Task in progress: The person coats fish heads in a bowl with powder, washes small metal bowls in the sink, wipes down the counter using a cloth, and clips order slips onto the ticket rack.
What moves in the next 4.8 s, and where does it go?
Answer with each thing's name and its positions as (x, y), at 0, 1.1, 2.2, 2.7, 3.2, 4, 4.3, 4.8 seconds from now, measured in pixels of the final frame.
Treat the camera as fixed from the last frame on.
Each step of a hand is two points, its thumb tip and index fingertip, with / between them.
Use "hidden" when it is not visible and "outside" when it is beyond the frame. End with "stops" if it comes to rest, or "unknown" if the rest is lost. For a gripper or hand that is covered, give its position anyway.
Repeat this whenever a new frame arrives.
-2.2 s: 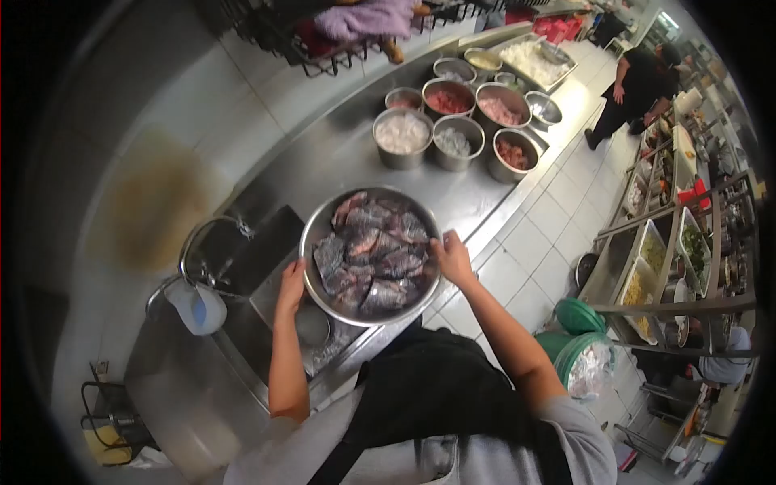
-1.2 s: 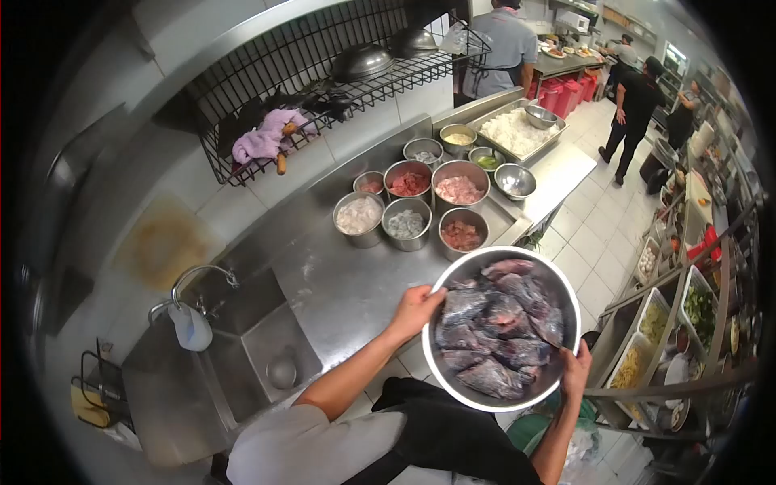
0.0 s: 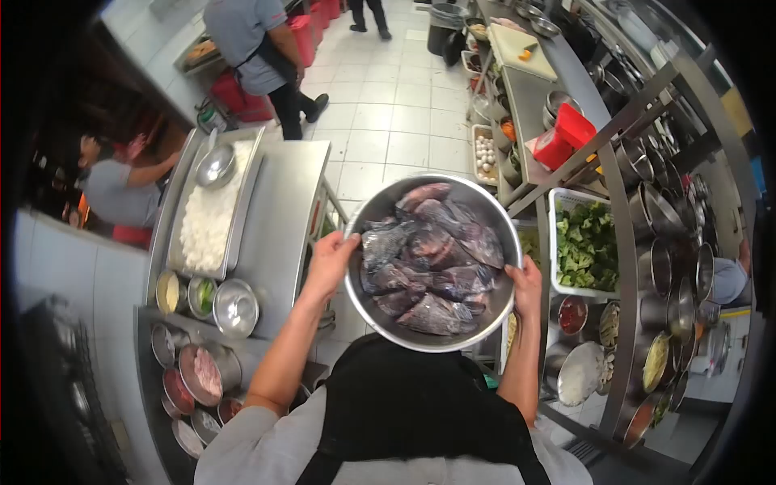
large steel bowl of fish heads: (433, 261) (441, 57) (476, 1) outside outside outside stops
left hand: (358, 234)/(356, 249) (394, 33)/(392, 43) outside outside outside (500, 4)/(501, 6) outside outside
right hand: (509, 266)/(509, 264) (490, 50)/(494, 57) (503, 6)/(504, 6) (528, 5)/(529, 7) (527, 9)/(529, 12) (456, 0)/(454, 4) outside outside/(463, 3)

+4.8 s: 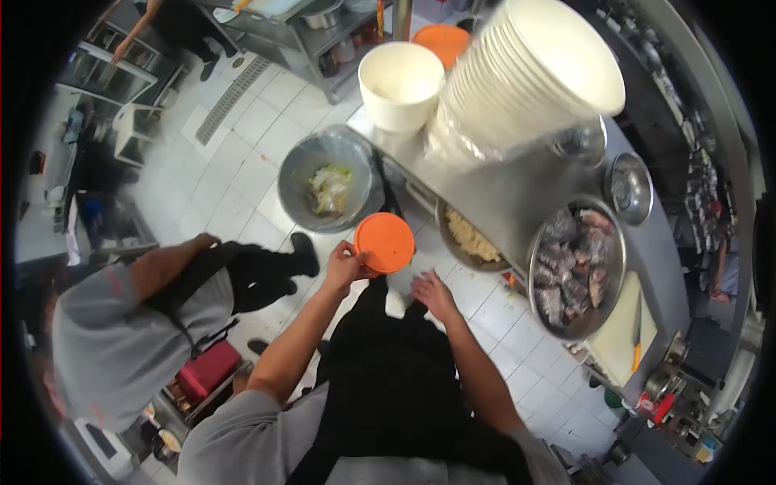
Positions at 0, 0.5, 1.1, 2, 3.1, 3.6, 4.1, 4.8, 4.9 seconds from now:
translucent tub of white powder: (381, 257) (421, 344) (470, 322) (514, 324) (445, 313) (454, 324) (510, 315) (485, 303) (474, 298)
round orange lid: (384, 241) (413, 332) (423, 390) (511, 207) (495, 184) stops
left hand: (366, 248)/(355, 249) (366, 415)/(311, 324) (412, 415)/(453, 348) (524, 233)/(523, 175) (413, 301)/(408, 300) (428, 304)/(423, 305) (487, 295)/(486, 292) (455, 290)/(454, 284) (441, 285)/(440, 280)
right hand: (434, 268)/(421, 269) (454, 277)/(404, 269) (493, 310)/(458, 294) (544, 354)/(530, 313) (442, 317)/(443, 289) (427, 335)/(428, 308) (487, 311)/(492, 294) (617, 259)/(618, 250) (629, 256)/(628, 251)

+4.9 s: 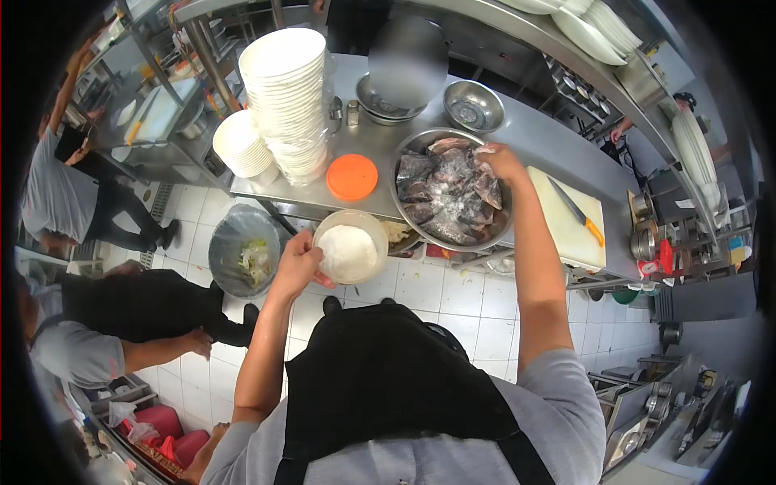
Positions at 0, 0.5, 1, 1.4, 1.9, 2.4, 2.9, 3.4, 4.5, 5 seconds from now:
translucent tub of white powder: (350, 246) (340, 254) (348, 254) (347, 255) (339, 259) (316, 259) (300, 226) (300, 215) (289, 220) hidden
round orange lid: (352, 177) (352, 177) (352, 177) (352, 177) (352, 177) (352, 177) (349, 179) (346, 183) (298, 215) (303, 214)
left hand: (319, 248)/(318, 245) (311, 259)/(308, 257) (320, 257)/(315, 257) (324, 257)/(318, 258) (316, 261)/(312, 261) (300, 267)/(295, 267) (294, 236)/(290, 236) (295, 219)/(292, 219) (286, 212)/(295, 221) (299, 206)/(298, 212)
right hand: (478, 150)/(478, 148) (465, 145)/(466, 141) (494, 164)/(499, 167) (468, 160)/(467, 164) (449, 180)/(444, 180) (321, 236)/(319, 231) (345, 208)/(344, 196) (346, 211)/(344, 203) (307, 227)/(306, 218) (305, 231)/(311, 230)

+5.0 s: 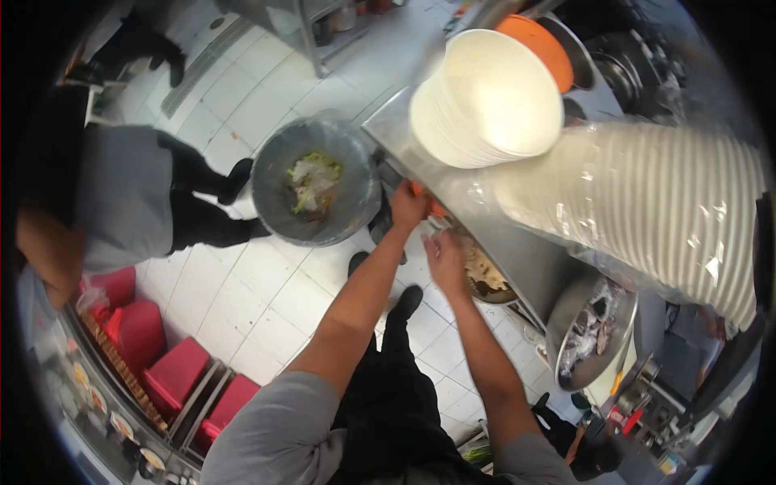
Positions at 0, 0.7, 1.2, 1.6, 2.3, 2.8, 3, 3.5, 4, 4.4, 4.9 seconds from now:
large steel bowl of fish heads: (594, 332) (594, 332) (597, 331) (582, 310) (490, 387) (402, 472) (381, 442) (374, 457) (367, 437) (359, 419) (341, 421)
round orange lid: (429, 200) hidden hidden hidden (469, 205) stops
left hand: (429, 185)/(419, 187) (485, 322)/(478, 325) (587, 319)/(569, 309) (581, 288)/(564, 291) (446, 417)/(429, 418) outside (292, 465)/(304, 455) outside/(306, 476) (285, 462)/(303, 457) (283, 436)/(302, 436) (315, 453)/(314, 449)
right hand: (427, 238)/(436, 241) (604, 332)/(609, 326) (631, 361)/(641, 350) (610, 338)/(613, 336) (544, 377)/(540, 379) (508, 446)/(499, 444) (488, 410)/(479, 405) (478, 435)/(474, 430) (459, 413)/(455, 411) (438, 400)/(435, 402) (382, 403)/(390, 401)

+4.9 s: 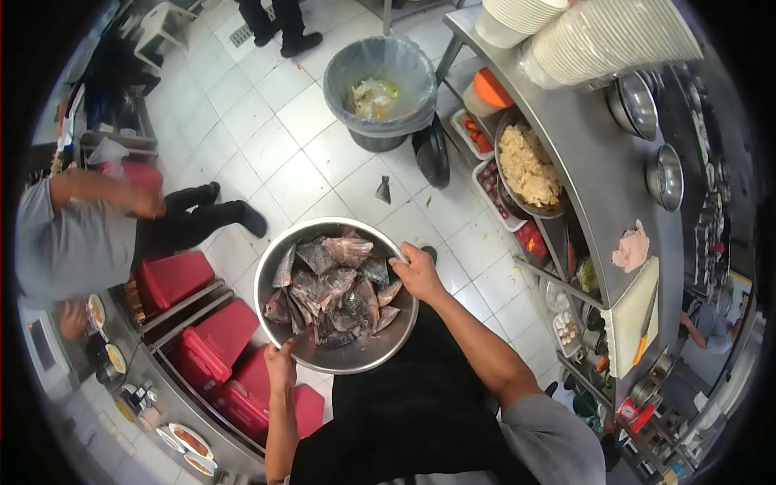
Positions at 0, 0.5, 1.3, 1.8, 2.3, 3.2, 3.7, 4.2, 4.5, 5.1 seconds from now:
large steel bowl of fish heads: (336, 295) (321, 273) (333, 305) (332, 288) (310, 296) (129, 197) (92, 122) (107, 62) (133, 13) hidden
small piece of fish: (383, 189) (383, 189) (379, 192) (384, 240) (528, 247) (212, 99) (150, 49) (168, 12) outside outside
left hand: (292, 338)/(292, 332) (294, 327)/(293, 318) (307, 343)/(298, 338) (313, 345)/(310, 336) (274, 384)/(270, 362) (113, 266)/(115, 259) (75, 172)/(76, 166) (83, 102)/(87, 96) (104, 45)/(109, 41) unknown
right hand: (394, 257)/(402, 260) (359, 233)/(373, 233) (372, 198)/(385, 194) (376, 246)/(381, 247) (538, 231)/(534, 231) (182, 88)/(171, 102) (129, 50)/(120, 61) outside/(149, 9) outside unknown

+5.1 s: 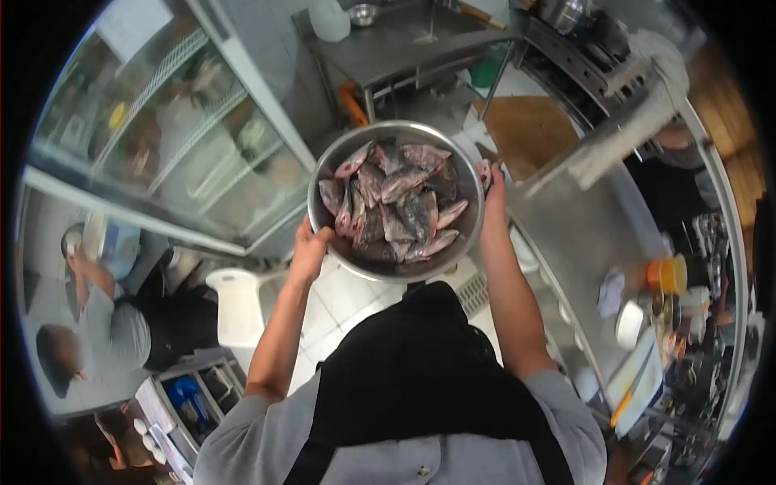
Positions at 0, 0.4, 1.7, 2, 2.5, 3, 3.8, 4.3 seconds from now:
large steel bowl of fish heads: (395, 201) (388, 135) (377, 190) (376, 178) (378, 177) (385, 165) (381, 175) (384, 171)
small piece of fish: (484, 173) (452, 100) (442, 49) (442, 51) (446, 79) (394, 143) hidden hidden
left hand: (330, 230)/(330, 214) (338, 168)/(334, 154) (368, 220)/(353, 215) (369, 206)/(357, 201) (365, 215)/(356, 211) (379, 196)/(368, 194) (376, 203)/(369, 202) (367, 205)/(365, 214)
right hand: (495, 163)/(482, 163) (462, 87)/(452, 90) (445, 53)/(444, 57) (450, 55)/(449, 54) (447, 74)/(445, 72) (405, 85)/(401, 87) (444, 36)/(440, 38) (457, 89)/(455, 85)

